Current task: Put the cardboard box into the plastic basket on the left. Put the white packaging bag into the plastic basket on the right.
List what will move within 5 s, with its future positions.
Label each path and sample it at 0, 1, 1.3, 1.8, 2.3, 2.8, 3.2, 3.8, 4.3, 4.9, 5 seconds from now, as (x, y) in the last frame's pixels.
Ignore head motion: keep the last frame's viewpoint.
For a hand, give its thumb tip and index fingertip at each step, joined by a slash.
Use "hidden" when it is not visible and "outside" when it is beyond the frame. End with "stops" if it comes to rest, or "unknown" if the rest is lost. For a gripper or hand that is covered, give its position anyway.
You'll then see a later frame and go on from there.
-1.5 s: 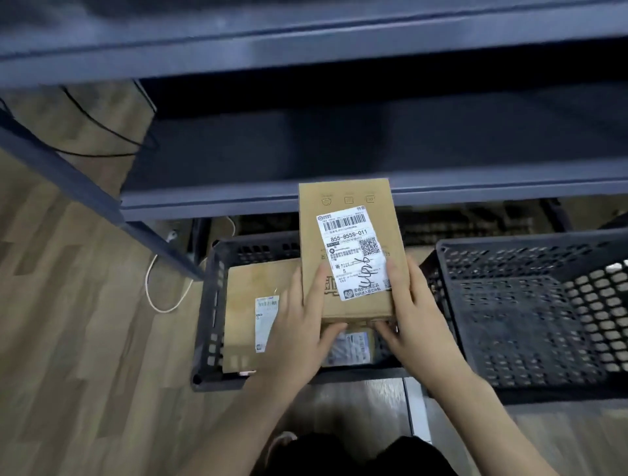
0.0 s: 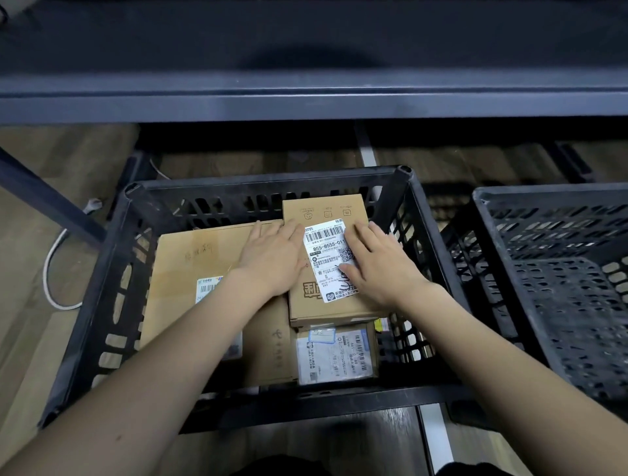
left hand: (309, 253)/(303, 216) (329, 297)/(317, 255) (319, 293)/(315, 254) (323, 309)/(317, 276) (301, 244)/(279, 169) unknown
right hand: (341, 259)/(348, 223) (342, 295)/(353, 246) (342, 297)/(351, 250) (352, 318)/(352, 268) (367, 308)/(368, 217) unknown

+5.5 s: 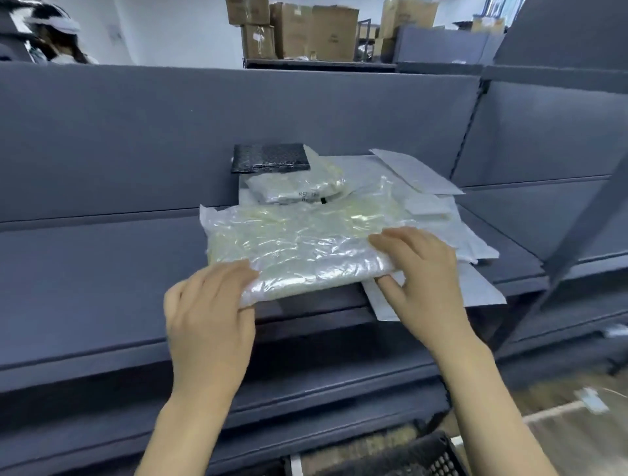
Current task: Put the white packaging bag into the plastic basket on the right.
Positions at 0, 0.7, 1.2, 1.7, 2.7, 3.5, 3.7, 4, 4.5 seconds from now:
white plastic packaging bag: (306, 241) outside outside outside (500, 447) (469, 402) (492, 395) (495, 386) (463, 407)
left hand: (234, 298)/(255, 272) outside outside/(354, 474) outside (444, 459)/(458, 427) (450, 465)/(430, 438) outside/(468, 398) (537, 467)/(489, 399) (444, 426)/(470, 405)
right hand: (382, 270)/(372, 238) outside outside/(452, 425) outside/(557, 424) (580, 461)/(581, 455) (563, 423)/(538, 397) (586, 416)/(549, 385) (583, 406)/(560, 380) (572, 394)/(568, 344)

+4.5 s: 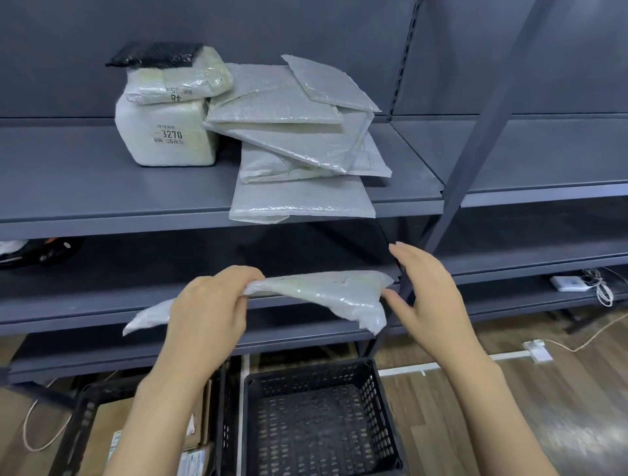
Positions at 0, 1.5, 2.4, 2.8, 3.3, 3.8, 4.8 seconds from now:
white plastic packaging bag: (275, 292) (250, 285) (265, 277) (271, 231) (282, 212) (288, 250) (282, 388)
left hand: (236, 299)/(260, 283) (183, 309)/(198, 284) (203, 284)/(208, 257) (244, 282)/(227, 245) (241, 268)/(220, 227) (256, 305)/(244, 262) (261, 425)/(254, 387)
right hand: (384, 292)/(389, 246) (375, 267)/(345, 248) (320, 274)/(310, 247) (332, 261)/(334, 252) (348, 257)/(345, 244) (340, 277)/(342, 268) (312, 396)/(319, 381)

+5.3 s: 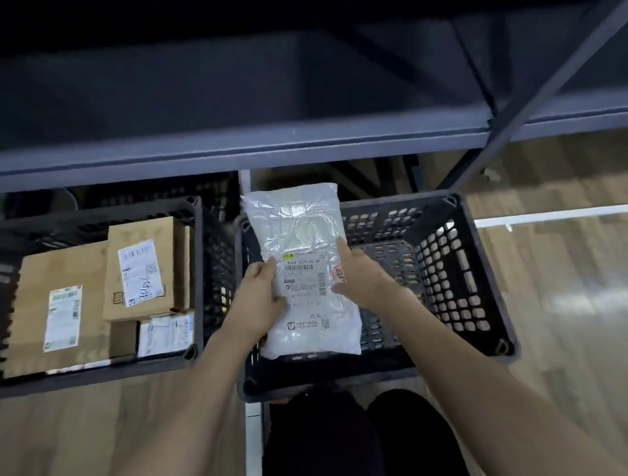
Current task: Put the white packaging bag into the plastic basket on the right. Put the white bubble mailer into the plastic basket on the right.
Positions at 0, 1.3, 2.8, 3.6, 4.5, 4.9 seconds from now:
white plastic packaging bag: (303, 269) (301, 303) (300, 303) (305, 304) (274, 127) (274, 127)
left hand: (283, 296)/(275, 253) (289, 316)/(285, 279) (278, 322)/(288, 283) (283, 328)/(293, 285) unknown
right hand: (334, 284)/(339, 234) (319, 321)/(309, 275) (315, 315)/(309, 277) (350, 307)/(338, 275) unknown

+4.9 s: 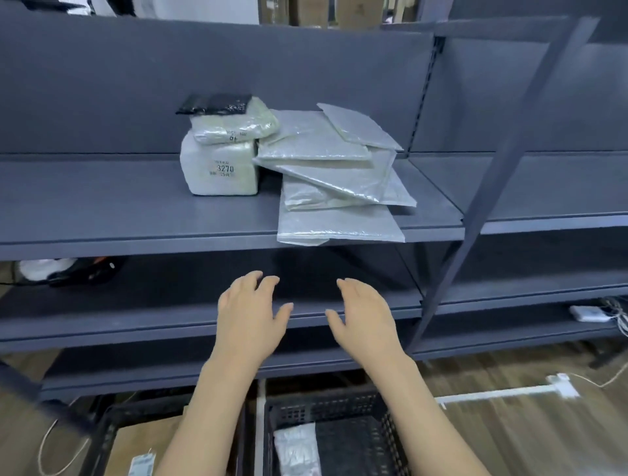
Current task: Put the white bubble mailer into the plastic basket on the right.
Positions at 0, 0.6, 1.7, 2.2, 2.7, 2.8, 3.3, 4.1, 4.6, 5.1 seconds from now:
white bubble mailer: (309, 138) (309, 138) (318, 131) (339, 125) (352, 167) (350, 183) (338, 229) (342, 213) (344, 247) (346, 231)
left hand: (290, 296)/(277, 267) (296, 202)/(289, 171) (312, 166)/(304, 133) (304, 139)/(311, 127) (321, 197)/(332, 182) (310, 227)/(329, 197) (282, 277)/(313, 240) (333, 272)/(308, 205) (303, 247)/(293, 227) (309, 225)/(312, 221)
right hand: (327, 303)/(337, 270) (353, 202)/(360, 179) (364, 152)/(355, 140) (390, 134)/(382, 128) (408, 211)/(402, 187) (396, 230)/(398, 201) (384, 243)/(385, 223) (400, 236)/(394, 207) (396, 247)/(378, 238) (395, 245)/(400, 250)

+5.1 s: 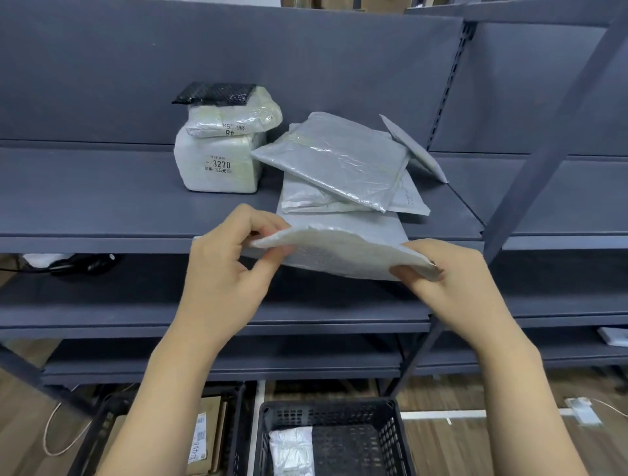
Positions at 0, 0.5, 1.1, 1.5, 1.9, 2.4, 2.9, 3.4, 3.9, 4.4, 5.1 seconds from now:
white bubble mailer: (334, 251) (360, 231) (382, 263) (368, 262) (327, 222) (359, 258) (369, 234) (385, 200) (363, 211) (349, 243) (350, 327)
left hand: (290, 242)/(287, 241) (305, 227)/(295, 200) (259, 220)/(287, 213) (301, 259)/(296, 223) (273, 240)/(251, 176) (301, 253)/(341, 201) (300, 229)/(288, 169) (335, 288)/(303, 193) (329, 291)/(282, 203) (316, 313)/(275, 232) (315, 390)/(283, 320)
right hand: (396, 266)/(399, 276) (460, 239)/(437, 235) (459, 270)/(440, 250) (451, 278)/(428, 260) (382, 317)/(395, 254) (402, 283)/(429, 218) (422, 267)/(428, 254) (439, 250)/(444, 229) (389, 291)/(450, 205) (369, 332)/(428, 249) (377, 403)/(416, 325)

